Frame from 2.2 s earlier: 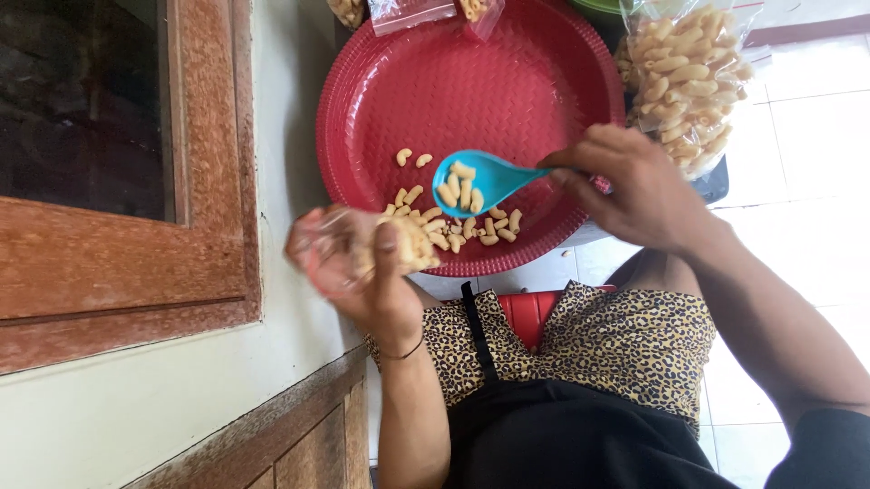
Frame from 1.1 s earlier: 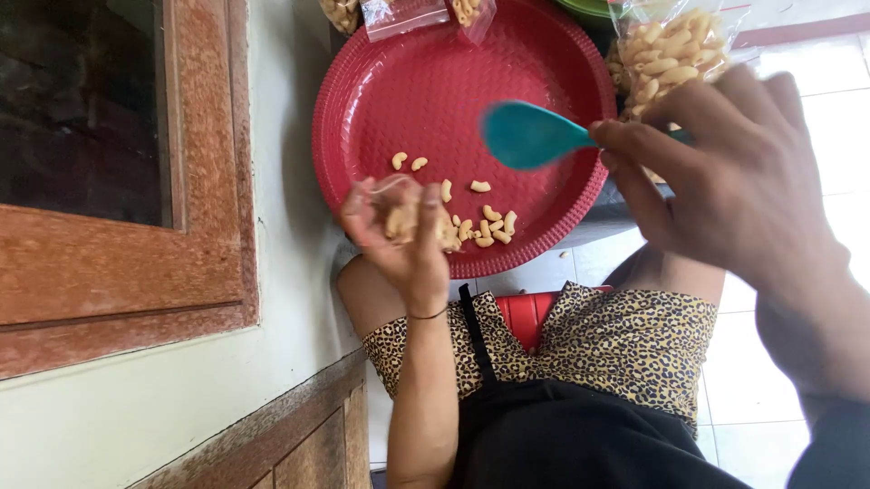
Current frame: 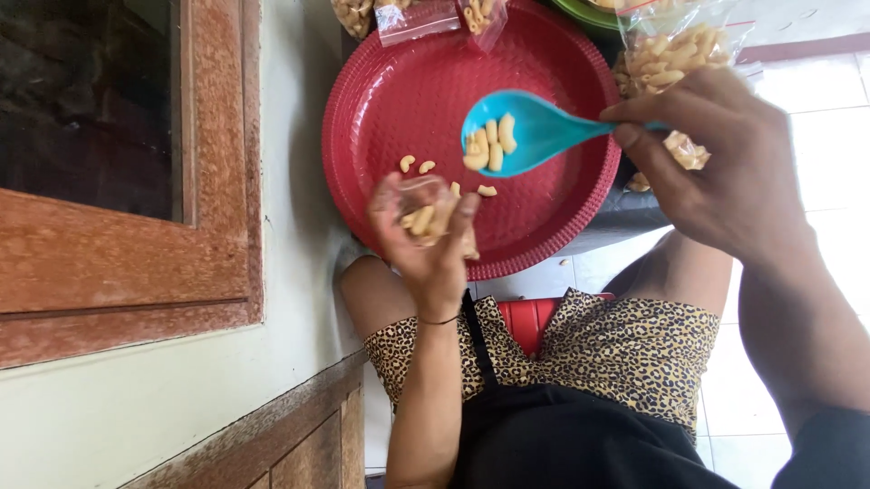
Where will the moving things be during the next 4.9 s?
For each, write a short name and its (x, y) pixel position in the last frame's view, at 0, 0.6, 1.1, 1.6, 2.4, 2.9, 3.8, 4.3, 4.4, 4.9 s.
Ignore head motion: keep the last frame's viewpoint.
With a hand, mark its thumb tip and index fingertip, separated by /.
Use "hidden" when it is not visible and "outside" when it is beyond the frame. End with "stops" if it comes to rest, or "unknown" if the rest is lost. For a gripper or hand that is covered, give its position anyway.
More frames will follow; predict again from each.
blue plastic spoon: (546, 132) (509, 159) (476, 114) (459, 191) (487, 220) (538, 139) (573, 144) (508, 219) (493, 226) (466, 207)
small clear zip bag of macaroni snacks: (432, 219) (454, 206) (373, 237) (349, 252) (363, 248) (417, 222) (418, 215) (348, 245) (346, 246) (342, 249)
left hand: (468, 203)/(398, 178) (510, 204)/(424, 169) (350, 229)/(306, 205) (321, 237)/(267, 222) (339, 237)/(285, 219) (446, 218)/(370, 187) (437, 205)/(365, 179) (329, 244)/(259, 216) (326, 245)/(259, 218) (323, 251)/(256, 224)
right hand: (617, 132)/(609, 119) (558, 191)/(551, 178) (499, 126)/(496, 107) (498, 175)/(489, 177) (526, 219)/(517, 210) (607, 142)/(602, 126) (616, 154)/(614, 147) (545, 223)/(538, 208) (535, 230)/(523, 214) (512, 219)/(494, 200)

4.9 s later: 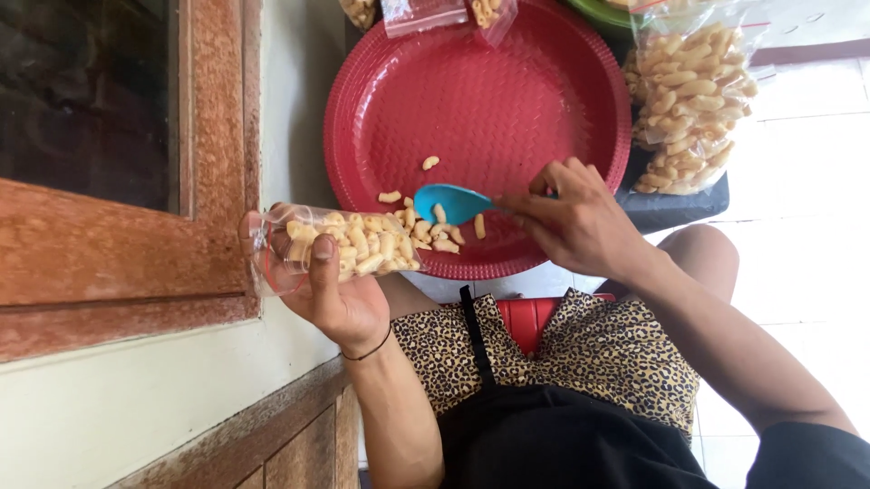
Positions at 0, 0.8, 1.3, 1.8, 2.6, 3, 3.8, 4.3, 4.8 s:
blue plastic spoon: (470, 204) (532, 148) (513, 160) (510, 122) (491, 168) (491, 155) (492, 224) (489, 209) (526, 154)
small clear zip bag of macaroni snacks: (344, 244) (400, 222) (446, 209) (368, 232) (361, 237) (358, 236) (358, 238) (352, 241) (438, 224)
left hand: (324, 246)/(255, 217) (429, 214)/(342, 190) (489, 198)/(399, 176) (359, 221)/(288, 202) (344, 228)/(282, 207) (341, 228)/(279, 207) (337, 231)/(279, 211) (342, 236)/(272, 218) (479, 212)/(388, 193)
right hand: (517, 217)/(499, 198) (608, 162)/(586, 142) (581, 206)/(567, 178) (550, 136)/(545, 107) (542, 173)/(525, 162) (555, 149)/(517, 148) (538, 242)/(520, 221) (536, 208)/(525, 206) (611, 181)/(589, 152)

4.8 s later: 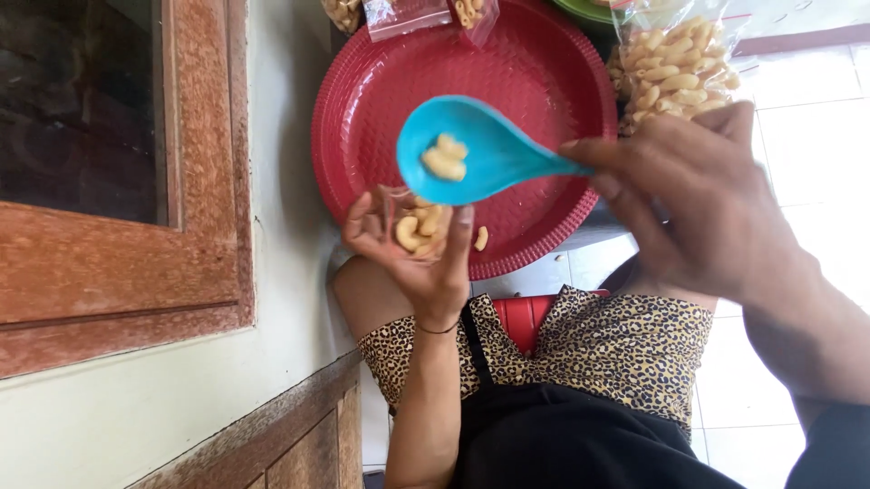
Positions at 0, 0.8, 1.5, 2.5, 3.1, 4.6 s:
blue plastic spoon: (506, 155) (511, 181) (479, 226) (527, 133) (493, 153) (436, 168)
small clear zip bag of macaroni snacks: (423, 227) (362, 237) (386, 205) (393, 216) (446, 200) (329, 274)
left hand: (463, 214)/(372, 198) (377, 224)/(292, 224) (424, 195)/(358, 176) (441, 202)/(369, 182) (496, 192)/(422, 175) (331, 262)/(282, 258)
right hand: (591, 179)/(569, 150) (556, 197)/(548, 174) (518, 225)/(519, 228) (611, 142)/(583, 131) (559, 196)/(546, 151) (480, 169)/(473, 158)

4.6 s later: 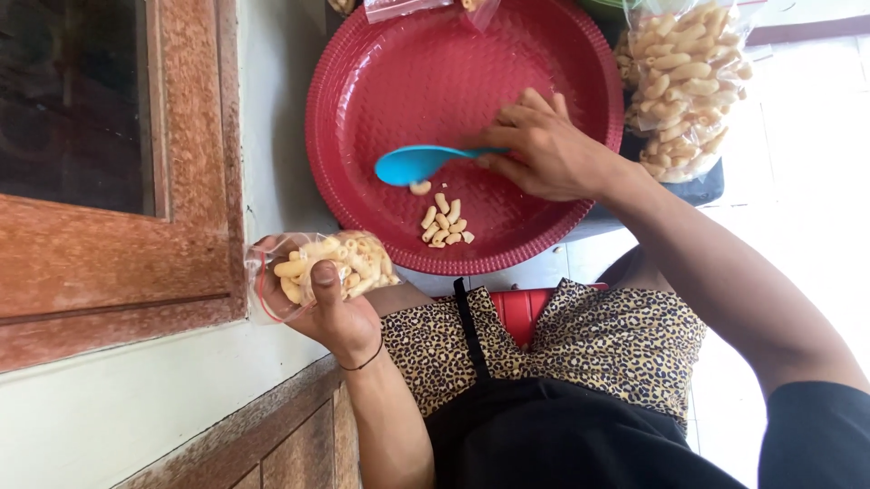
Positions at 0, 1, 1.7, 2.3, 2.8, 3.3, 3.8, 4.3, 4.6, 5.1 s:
blue plastic spoon: (435, 159) (473, 217) (513, 132) (446, 144) (509, 136) (510, 214) (467, 218) (506, 161) (510, 135) (526, 109)
small clear zip bag of macaroni snacks: (325, 268) (318, 266) (380, 209) (402, 190) (395, 193) (372, 207) (339, 219) (352, 220) (433, 201) (433, 185)
left hand: (326, 255)/(276, 250) (317, 252)/(262, 243) (410, 199)/(339, 175) (450, 180)/(371, 166) (439, 187)/(361, 176) (385, 192)/(338, 186) (347, 200)/(291, 195) (360, 206)/(293, 201) (474, 188)/(404, 171) (471, 184)/(398, 162)
right hand: (481, 160)/(474, 149) (514, 209)/(505, 212) (587, 145)/(570, 129) (515, 198)/(499, 163) (575, 170)/(562, 141) (560, 233)/(544, 212) (509, 221)/(500, 215) (566, 167)/(549, 160) (595, 170)/(581, 140) (597, 161)/(591, 125)

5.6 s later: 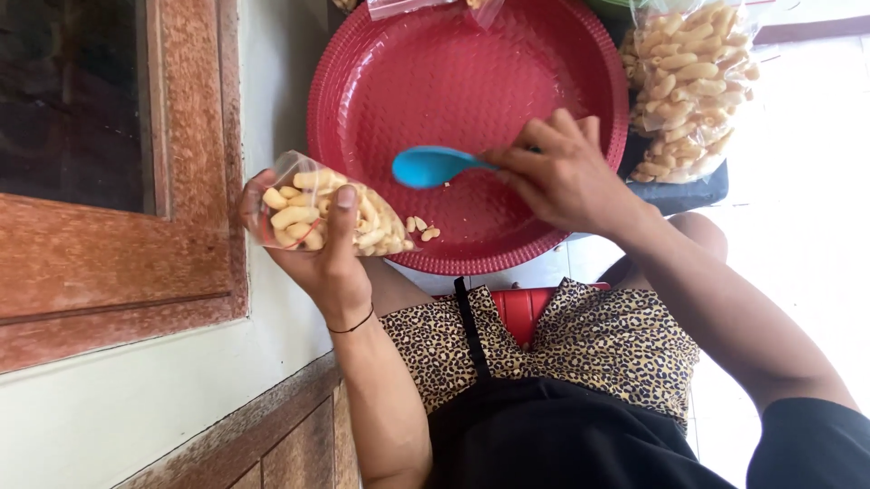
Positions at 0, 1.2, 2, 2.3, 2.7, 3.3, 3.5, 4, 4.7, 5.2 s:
blue plastic spoon: (450, 163) (456, 181) (533, 131) (576, 156) (561, 149) stops
small clear zip bag of macaroni snacks: (329, 211) (311, 232) (440, 187) (439, 187) (472, 190) (475, 202) (470, 206) (479, 196) (470, 186) (469, 179)
left hand: (340, 193)/(274, 178) (323, 208)/(241, 198) (488, 183)/(416, 162) (490, 192)/(416, 169) (515, 193)/(439, 172) (433, 210)/(441, 186) (420, 201)/(437, 192) (460, 214)/(443, 153) (469, 174)/(443, 149) (472, 184)/(448, 155)
right hand: (498, 177)/(489, 157) (504, 183)/(492, 177) (582, 181)/(572, 142) (611, 167)/(603, 152) (553, 202)/(554, 173) (503, 199)/(501, 189) (508, 191)/(510, 183) (531, 148)/(527, 148) (463, 173)/(462, 170) (461, 185)/(461, 173)

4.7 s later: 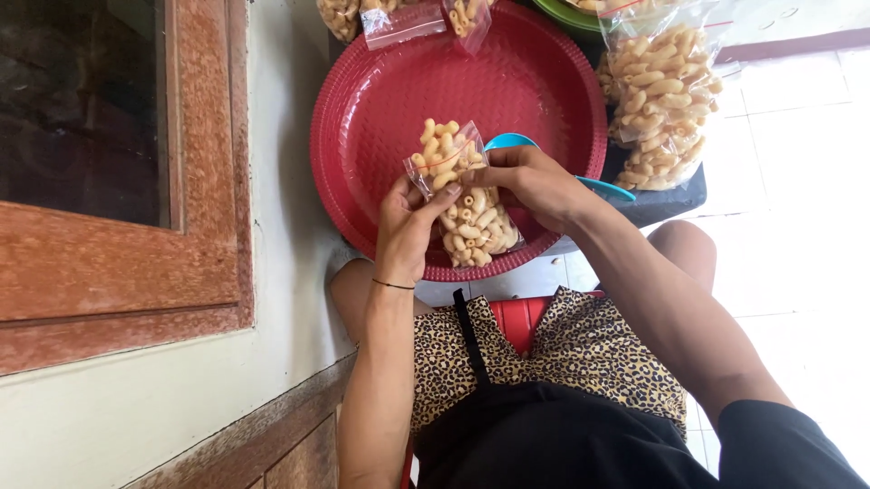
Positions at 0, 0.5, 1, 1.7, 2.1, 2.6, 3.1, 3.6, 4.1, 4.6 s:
left hand: (461, 185)/(437, 164) (464, 194)/(442, 169) (464, 192)/(440, 169) (440, 181)/(445, 183) (434, 176)/(442, 173) (451, 177)/(451, 174) (457, 180)/(446, 170) (444, 164)/(449, 169) (455, 156)/(457, 164) (457, 163)/(459, 169)
right hand: (454, 183)/(454, 181) (452, 194)/(453, 183) (458, 191)/(458, 178) (451, 177)/(456, 164) (454, 179)/(462, 171) (457, 184)/(458, 179) (468, 178)/(471, 183) (463, 176)/(461, 182) (450, 157)/(454, 173) (455, 160)/(459, 165)

